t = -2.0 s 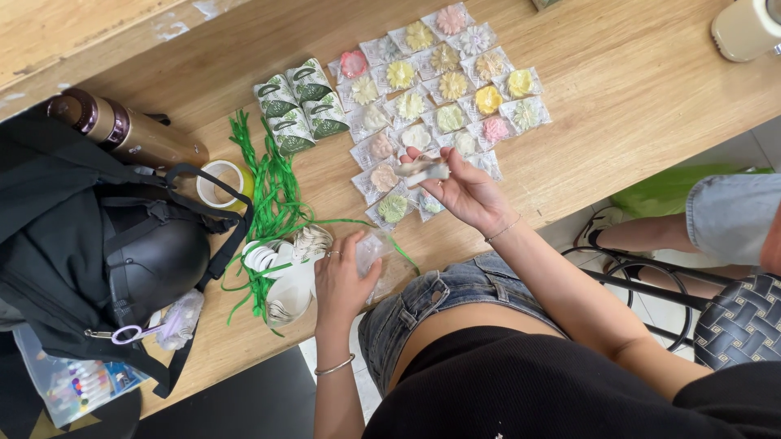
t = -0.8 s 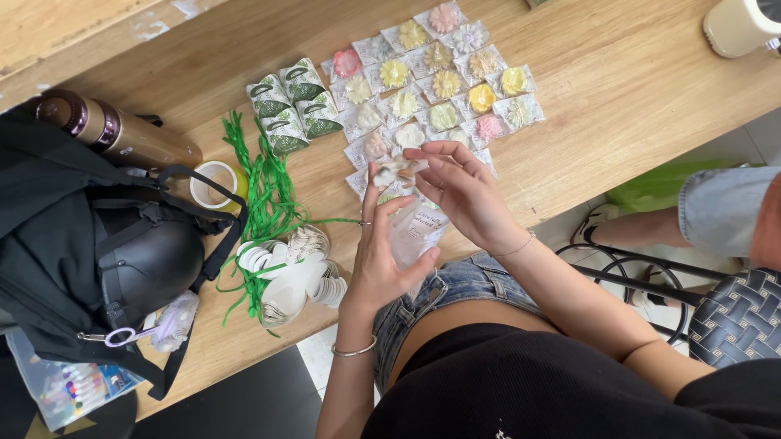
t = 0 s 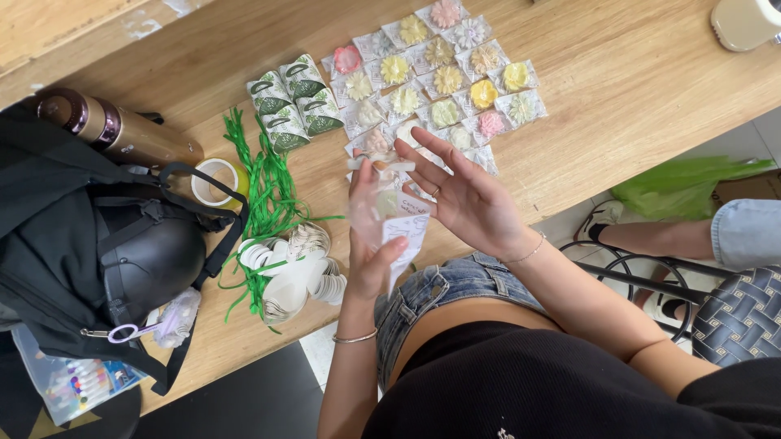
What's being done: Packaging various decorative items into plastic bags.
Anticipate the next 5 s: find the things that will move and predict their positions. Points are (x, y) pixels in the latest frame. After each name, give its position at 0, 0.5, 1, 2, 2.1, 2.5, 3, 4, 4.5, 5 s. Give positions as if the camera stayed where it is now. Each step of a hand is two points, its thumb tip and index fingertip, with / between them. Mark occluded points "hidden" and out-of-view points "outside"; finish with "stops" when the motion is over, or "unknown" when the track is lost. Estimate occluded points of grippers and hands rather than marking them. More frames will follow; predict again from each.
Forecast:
white star-shaped ornament with shells: (383, 165) (376, 169) (380, 172) (413, 177) (415, 178) (415, 171) (418, 177) (436, 202) (430, 193) (437, 180)
small clear plastic bag with white printed backing: (393, 228) (354, 229) (345, 228) (357, 234) (354, 244) (345, 261) (360, 261) (410, 225) (398, 212) (419, 201)
left hand: (405, 240)/(365, 163) (319, 226)/(347, 158) (303, 215)/(344, 160) (322, 225)/(379, 173) (323, 232)/(377, 176) (323, 249)/(362, 201) (350, 255)/(365, 199) (428, 255)/(410, 166) (421, 220)/(341, 172) (414, 200)/(408, 177)
right hand: (459, 153)/(414, 131) (430, 183)/(414, 141) (456, 156)/(447, 125) (411, 206)/(416, 150) (411, 207)/(417, 153) (429, 188)/(418, 129) (437, 175)/(413, 140) (434, 197)/(433, 190) (441, 194)/(440, 186) (456, 182)/(451, 171)

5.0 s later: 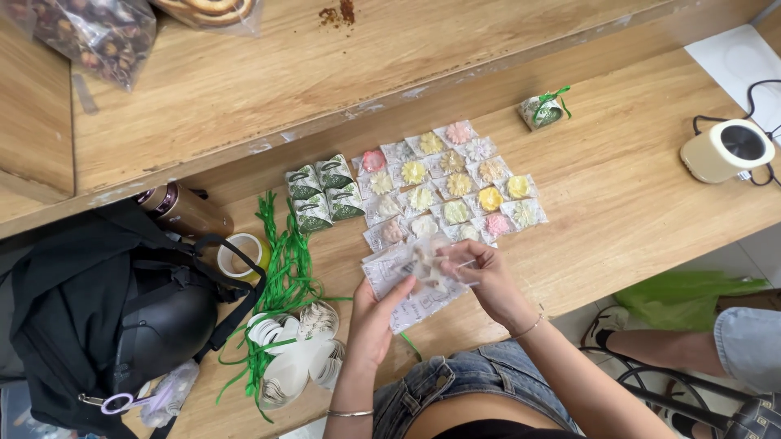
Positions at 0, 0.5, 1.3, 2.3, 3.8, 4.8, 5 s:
white star-shaped ornament with shells: (430, 265) (414, 268) (453, 279) (474, 271) (497, 302) (592, 284) (582, 285)
small clear plastic bag with white printed backing: (412, 282) (422, 277) (452, 270) (470, 265) (495, 302) (596, 282) (584, 283)
left hand: (409, 281)/(404, 260) (425, 277)/(412, 253) (435, 262)/(440, 256) (473, 285)/(462, 241) (483, 315)/(473, 302) (508, 354)/(491, 338) (508, 365)/(490, 351)
right hand: (445, 267)/(441, 257) (493, 253)/(428, 274) (476, 251)/(474, 209) (496, 236)/(494, 238) (513, 296)/(492, 293) (581, 275)/(583, 269) (567, 276)/(572, 270)

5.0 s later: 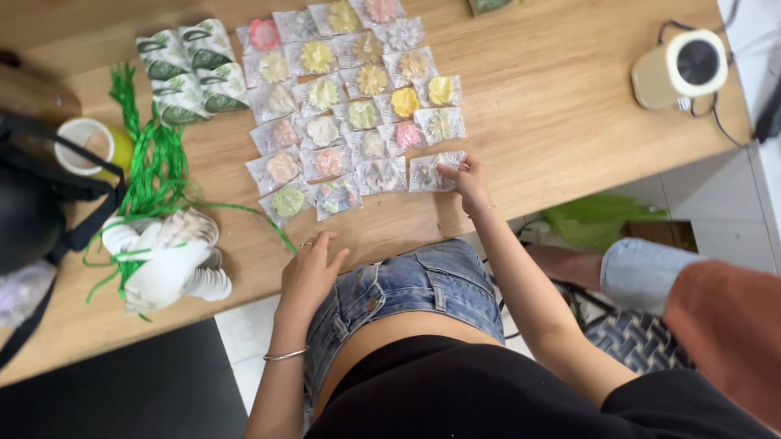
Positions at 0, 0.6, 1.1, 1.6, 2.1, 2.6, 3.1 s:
white star-shaped ornament with shells: (433, 174) (401, 178) (399, 191) stops
small clear plastic bag with white printed backing: (436, 172) (403, 176) (400, 190) stops
green ribbon strand: (127, 254) (127, 254) (127, 254) (127, 254) (147, 235) (112, 223) hidden
left hand: (345, 251)/(333, 237) (339, 286)/(323, 279) (298, 299)/(285, 294) (114, 271)/(78, 257) (130, 256)/(109, 253) (97, 228)/(66, 224) (185, 261)/(158, 254)
right hand: (440, 167)/(447, 160) (414, 168)/(438, 152) (419, 163)/(422, 148) (388, 196)/(386, 194) (313, 230)/(310, 226) (340, 240)/(336, 229) (335, 241)/(348, 229)

